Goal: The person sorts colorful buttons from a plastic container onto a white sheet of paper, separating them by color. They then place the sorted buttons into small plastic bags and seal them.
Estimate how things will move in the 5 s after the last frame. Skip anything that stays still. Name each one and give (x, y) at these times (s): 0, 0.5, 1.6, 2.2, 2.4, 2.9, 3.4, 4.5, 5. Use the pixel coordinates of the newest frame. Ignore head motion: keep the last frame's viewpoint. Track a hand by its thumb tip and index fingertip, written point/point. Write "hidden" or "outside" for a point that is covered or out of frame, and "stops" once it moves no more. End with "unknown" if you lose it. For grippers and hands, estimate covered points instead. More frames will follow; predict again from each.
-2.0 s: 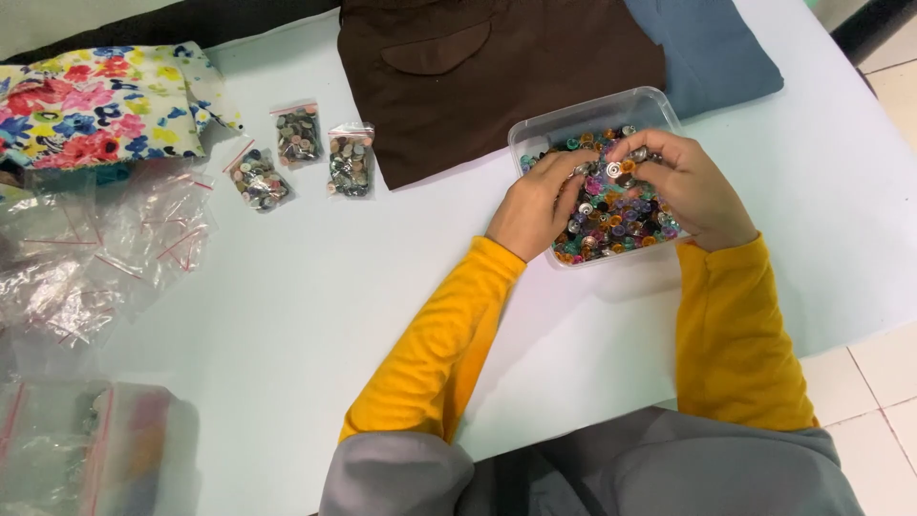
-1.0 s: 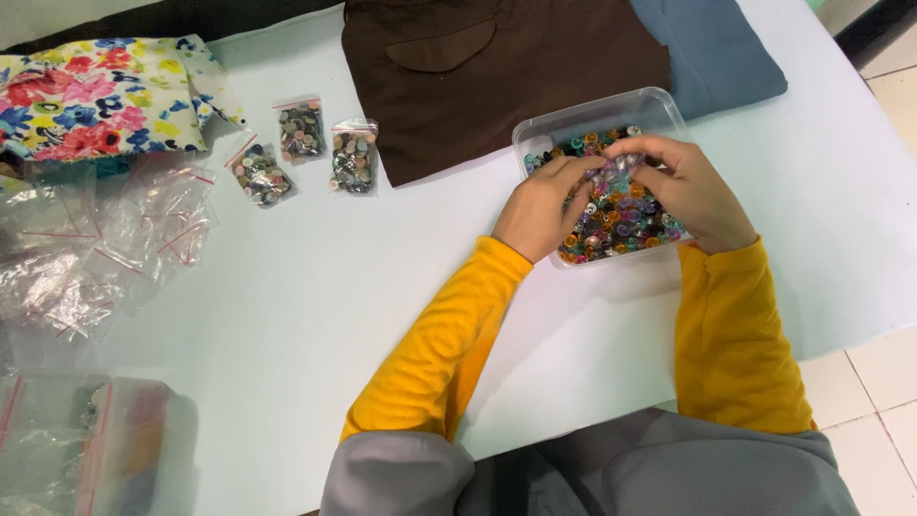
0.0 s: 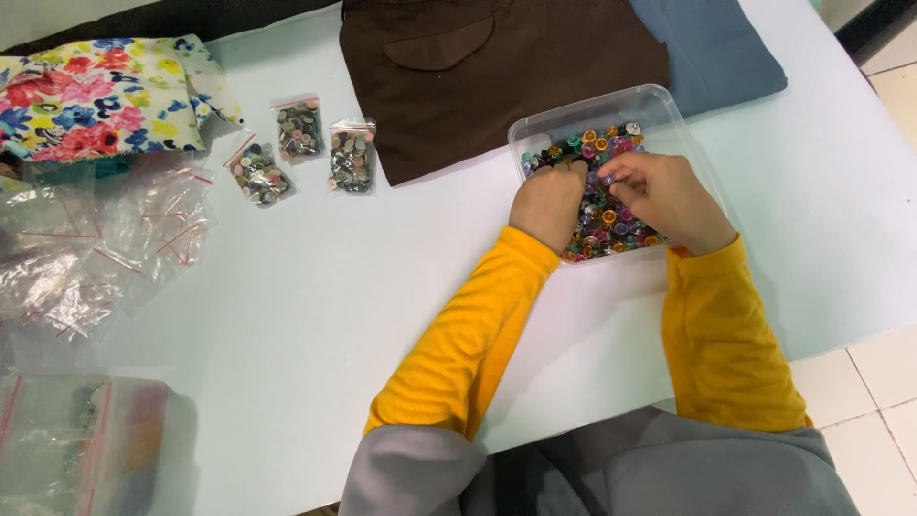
translucent purple button: (610, 179) hidden (468, 224) stops
left hand: (563, 193)/(571, 183) (591, 169)/(584, 146) (443, 239)/(442, 225) (440, 242)/(439, 227) (440, 242)/(439, 228) (451, 227)/(449, 202) (599, 179)/(608, 162) (450, 214)/(449, 216) (336, 249)/(337, 223)
right hand: (615, 188)/(602, 173) (590, 171)/(580, 153) (468, 231)/(459, 220) (467, 230)/(459, 219) (468, 230)/(458, 219) (478, 250)/(457, 239) (618, 176)/(610, 155) (516, 246)/(508, 238) (391, 259)/(393, 254)

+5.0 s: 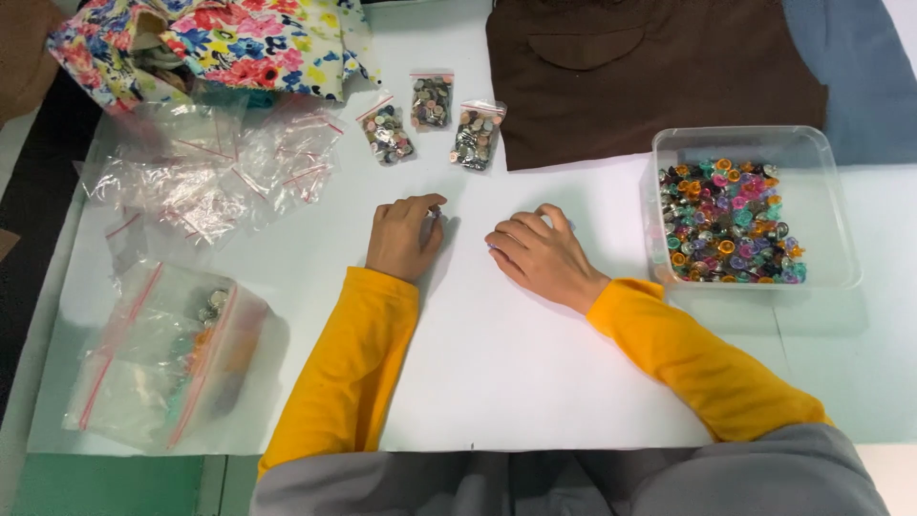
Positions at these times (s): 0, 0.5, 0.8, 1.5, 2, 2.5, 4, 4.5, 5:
translucent purple button: (434, 212) (450, 227) (448, 228) (443, 231) hidden hidden (437, 231) stops
translucent purple button: (491, 251) (481, 231) (485, 227) (486, 227) (486, 232) (476, 227) stops
translucent purple button: hidden hidden hidden hidden hidden hidden hidden (746, 152) (587, 257)
left hand: (434, 225)/(442, 200) (451, 235)/(448, 222) (443, 237)/(442, 227) (445, 242)/(445, 226) (479, 240)/(485, 223) (474, 237)/(474, 223) (697, 219)/(698, 216) (714, 198)/(720, 182) (548, 231)/(544, 219)
right hand: (492, 246)/(493, 242) (479, 233)/(475, 226) (488, 237)/(487, 219) (532, 226)/(532, 219) (565, 228)/(562, 210) (571, 228)/(566, 205) (728, 191)/(729, 189) (752, 158)/(747, 144) (591, 261)/(582, 250)

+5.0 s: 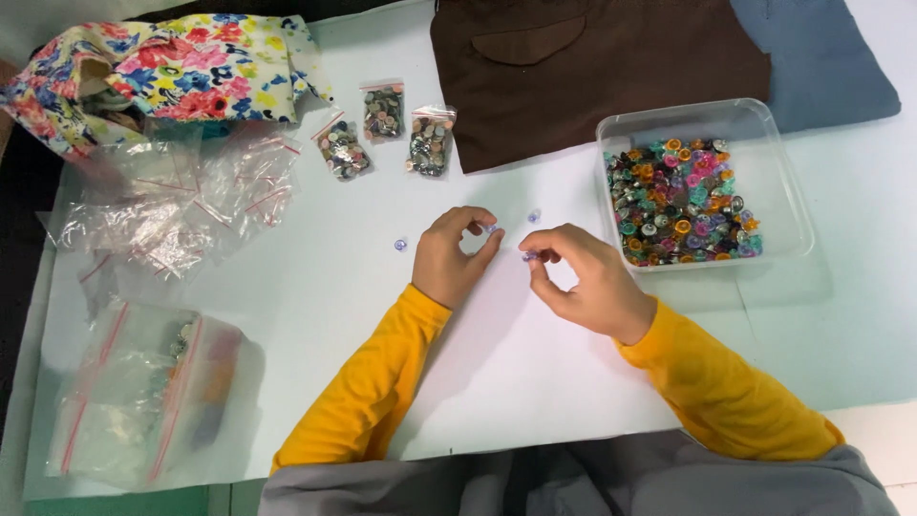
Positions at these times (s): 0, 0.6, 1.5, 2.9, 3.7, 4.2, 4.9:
translucent purple button: (491, 229) (485, 247) (493, 239) stops
translucent purple button: (529, 257) (528, 245) hidden hidden (534, 235) stops
translucent purple button: hidden hidden hidden hidden (441, 229) (401, 249) (404, 245)
translucent purple button: hidden hidden hidden hidden (564, 242) (499, 243) (436, 245)
left hand: (497, 233)/(491, 222) (484, 256)/(483, 242) (618, 244)/(625, 222) (619, 227)/(621, 209) (441, 239)/(441, 220) (400, 259)/(401, 246) (407, 260)/(397, 227)
right hand: (534, 260)/(522, 250) (531, 249)/(529, 240) (646, 181)/(637, 168) (643, 213)/(635, 196) (569, 246)/(552, 232) (472, 278)/(466, 275) (440, 251)/(431, 231)

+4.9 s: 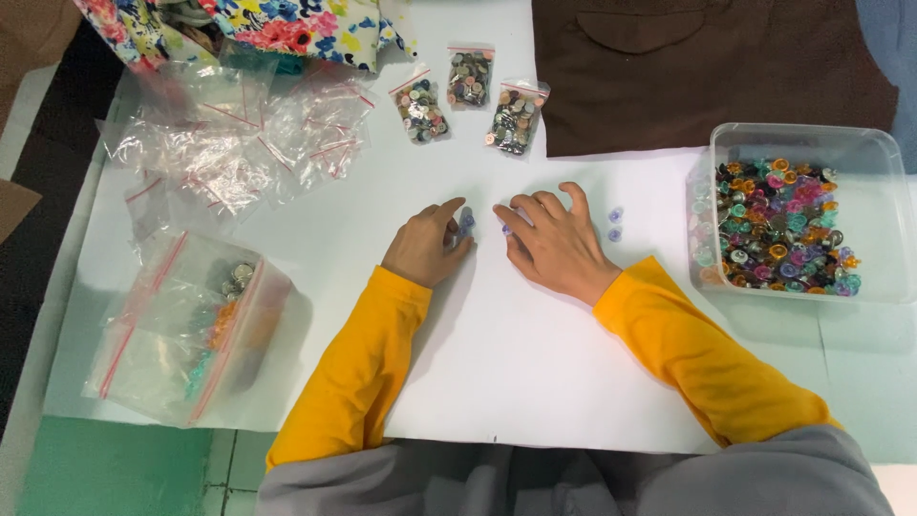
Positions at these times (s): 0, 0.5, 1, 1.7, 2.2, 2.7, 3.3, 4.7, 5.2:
translucent purple button: (467, 214) hidden hidden (479, 221) (480, 236) stops
translucent purple button: (466, 224) (473, 227) (474, 223) (470, 231) (476, 243) stops
translucent purple button: (506, 229) (492, 224) (515, 229) (518, 235) stops
left hand: (466, 239)/(460, 204) (477, 237)/(478, 215) (474, 233)/(477, 216) (482, 237)/(477, 212) (489, 220)/(494, 199) (720, 261)/(744, 240) (708, 227)/(715, 217) (721, 231)/(721, 251) (723, 230)/(737, 221)
right hand: (508, 236)/(500, 214) (497, 237)/(495, 218) (520, 233)/(513, 224) (521, 236)/(511, 222) (634, 253)/(628, 242) (743, 267)/(732, 252) (751, 245)/(748, 218) (783, 280)/(778, 256) (822, 241)/(796, 229)

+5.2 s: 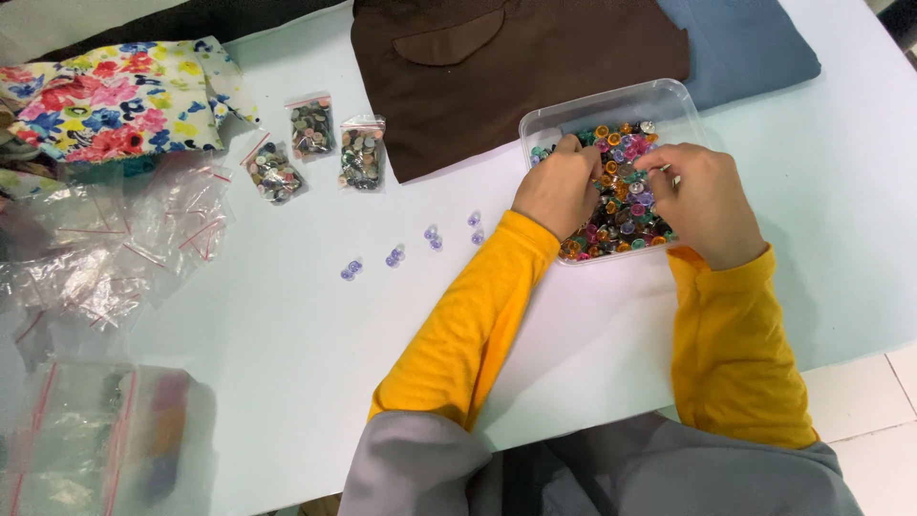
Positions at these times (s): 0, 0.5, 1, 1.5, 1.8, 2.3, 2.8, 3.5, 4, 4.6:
translucent purple button: hidden hidden (578, 147) (436, 247) (321, 262) (320, 272) (328, 271) hidden hidden hidden
translucent purple button: hidden hidden (609, 161) (489, 240) (408, 253) (308, 268) (314, 267) hidden hidden hidden
small clear zip bag with red seal: hidden hidden hidden hidden hidden hidden hidden (243, 232) (248, 235) (277, 261)
left hand: (584, 187)/(593, 175) (584, 179)/(585, 174) (583, 153)/(577, 129) (442, 248)/(435, 242) (325, 264)/(321, 254) (323, 283)/(315, 256) (327, 279)/(309, 248) (251, 257)/(240, 232) (282, 243)/(272, 226) (325, 274)/(307, 264)
right hand: (661, 173)/(638, 168) (644, 202)/(632, 188) (626, 165)/(607, 141) (496, 248)/(488, 240) (429, 311)/(425, 303) (329, 268)/(317, 261) (323, 270)/(310, 257) (237, 263)/(233, 240) (281, 259)/(272, 235) (325, 241)/(316, 248)

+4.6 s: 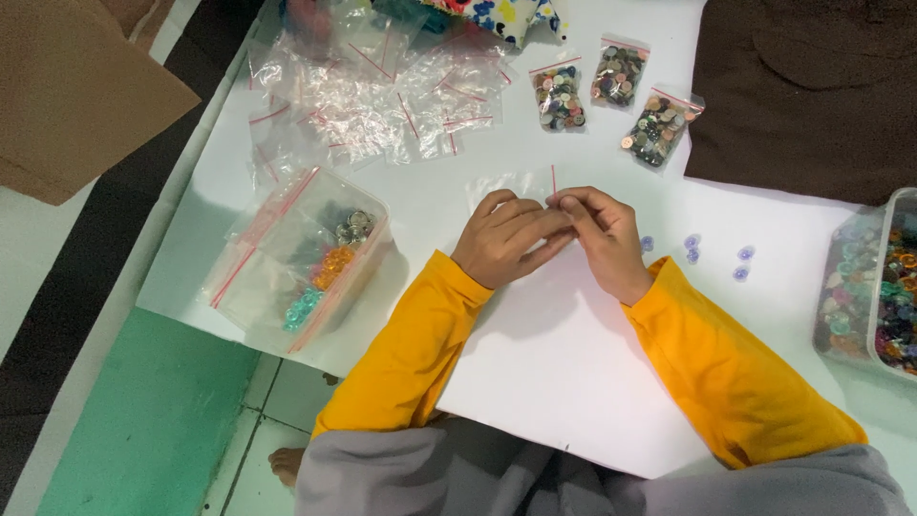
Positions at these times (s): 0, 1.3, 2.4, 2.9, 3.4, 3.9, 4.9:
translucent purple button: hidden hidden hidden (537, 223) (559, 207) (590, 185) (527, 276)
translucent purple button: hidden hidden hidden (549, 216) (570, 202) (598, 183) (536, 274)
small clear zip bag with red seal: (516, 193) (533, 223) (536, 215) (512, 191) (500, 189) (525, 244) (537, 243)
left hand: (567, 233)/(571, 218) (561, 251)/(564, 189) (563, 245)/(554, 168) (542, 214)/(519, 154) (509, 192)/(519, 154) (526, 242)/(563, 224) (529, 235)/(559, 217)
right hand: (573, 201)/(556, 201) (551, 222)/(548, 216) (565, 209)/(560, 200) (587, 203)/(572, 184) (544, 244)/(530, 233) (591, 200)/(594, 171) (564, 248)/(548, 234)

